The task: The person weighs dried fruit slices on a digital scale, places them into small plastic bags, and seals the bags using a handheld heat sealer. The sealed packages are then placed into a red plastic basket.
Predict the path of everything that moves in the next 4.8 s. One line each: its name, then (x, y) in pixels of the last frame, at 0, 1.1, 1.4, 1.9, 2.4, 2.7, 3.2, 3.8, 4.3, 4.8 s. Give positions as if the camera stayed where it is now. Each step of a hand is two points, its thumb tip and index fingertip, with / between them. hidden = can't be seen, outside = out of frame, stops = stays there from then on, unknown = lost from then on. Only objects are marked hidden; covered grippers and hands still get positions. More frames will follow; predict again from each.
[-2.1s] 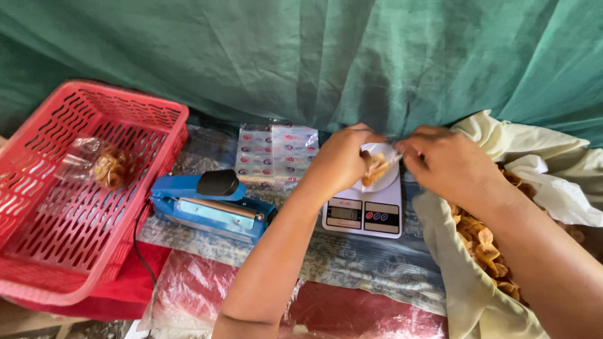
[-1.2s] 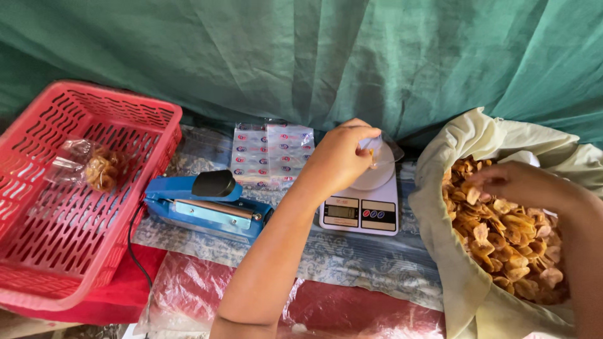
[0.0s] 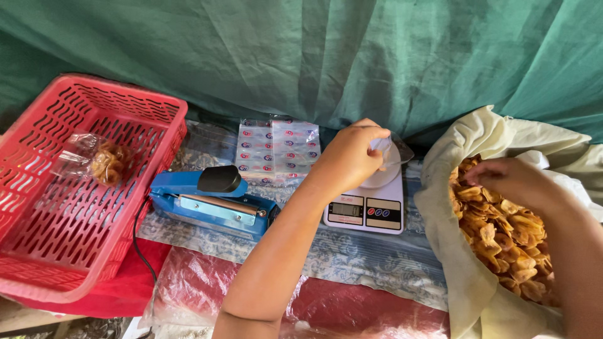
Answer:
small clear plastic bag of dried fruit slices: (388, 154) (391, 162) (394, 166) (387, 153) (393, 166) (381, 147) (381, 146) (378, 164) (381, 154) (392, 173)
dried fruit slice: hidden (471, 155) (398, 162) hidden hidden hidden hidden hidden hidden hidden
left hand: (378, 155)/(387, 135) (385, 160)/(394, 140) (387, 163)/(395, 144) (380, 153)/(392, 133) (388, 164)/(397, 145) (360, 143)/(373, 137) (365, 143)/(380, 138) (374, 175)/(376, 170) (368, 185)/(377, 186) (384, 155)/(395, 152)
right hand: (475, 183)/(466, 178) (486, 159)/(481, 145) (418, 159)/(401, 142) (467, 193)/(463, 184) (414, 164)/(401, 147) (405, 151)/(396, 141) (398, 171)/(396, 145) (429, 183)/(420, 172) (479, 204)/(477, 194) (472, 182)/(466, 172)

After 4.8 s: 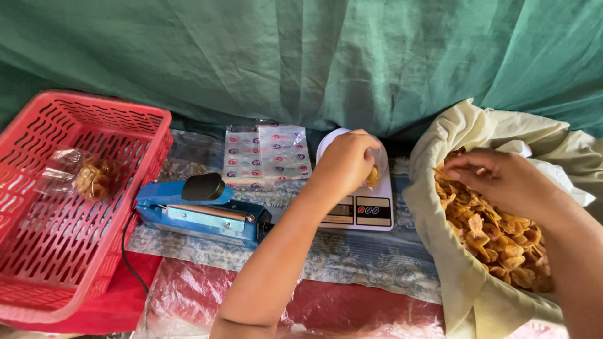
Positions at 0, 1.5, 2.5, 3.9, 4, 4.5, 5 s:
small clear plastic bag of dried fruit slices: (374, 170) (366, 164) (367, 167) (365, 160) stops
left hand: (366, 153)/(376, 149) (342, 145)/(359, 139) (353, 151)/(364, 140) (349, 149)/(363, 140) (349, 143)/(362, 132) stops
right hand: (451, 174)/(446, 165) (423, 153)/(410, 136) (398, 158)/(397, 155) (423, 138)/(421, 130) (444, 160)/(444, 156) (446, 169)/(448, 165) (373, 154)/(366, 144)

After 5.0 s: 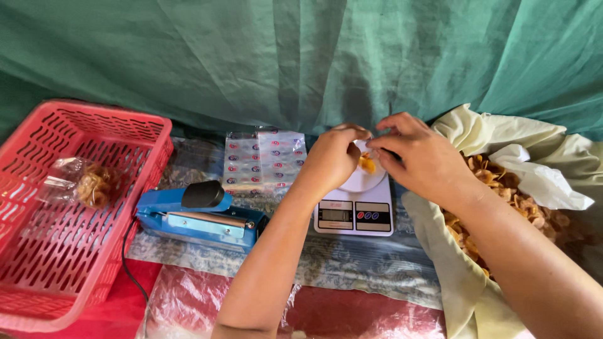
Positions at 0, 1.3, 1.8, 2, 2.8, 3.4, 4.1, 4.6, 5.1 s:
small clear plastic bag of dried fruit slices: (367, 161) (364, 163) (369, 167) (370, 168) (362, 162) (362, 147) (363, 151) (368, 171) (359, 160)
left hand: (351, 147)/(368, 135) (355, 167)/(364, 167) (364, 158)/(365, 155) (363, 149)/(367, 148) (349, 147)/(366, 141) (351, 134)/(363, 121) (351, 147)/(366, 132) (359, 165)/(370, 169) (328, 122)/(341, 119)
right hand: (379, 156)/(372, 146) (425, 193)/(418, 184) (454, 174)/(448, 163) (449, 178)/(446, 164) (404, 153)/(396, 141) (451, 177)/(450, 173) (393, 163)/(382, 151) (398, 197)/(378, 188) (421, 193)/(402, 183)

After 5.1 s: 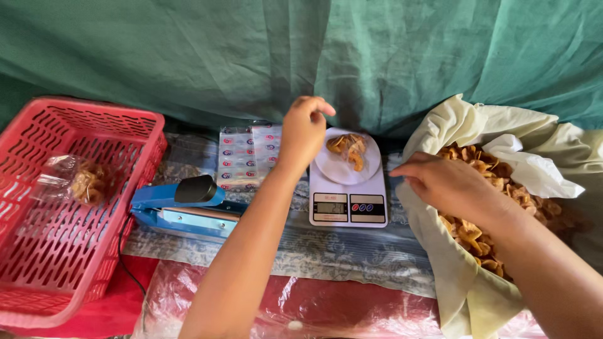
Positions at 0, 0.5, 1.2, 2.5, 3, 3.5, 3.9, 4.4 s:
small clear plastic bag of dried fruit slices: (349, 152) (350, 151) (354, 174) (325, 140) (324, 145) (327, 149) (330, 159) (340, 155)
left hand: (317, 115)/(329, 111) (341, 170)/(343, 159) (338, 161)/(322, 158) (299, 135)/(307, 129) (300, 137)/(308, 132) (299, 137)/(312, 134) (311, 139)/(324, 137) (320, 144)/(330, 146)
right hand: (411, 181)/(391, 172) (378, 181)/(355, 164) (370, 154)/(380, 149) (353, 140)/(350, 139) (349, 145)/(347, 142) (353, 144)/(347, 141) (355, 139)/(350, 133) (372, 134)/(362, 131)

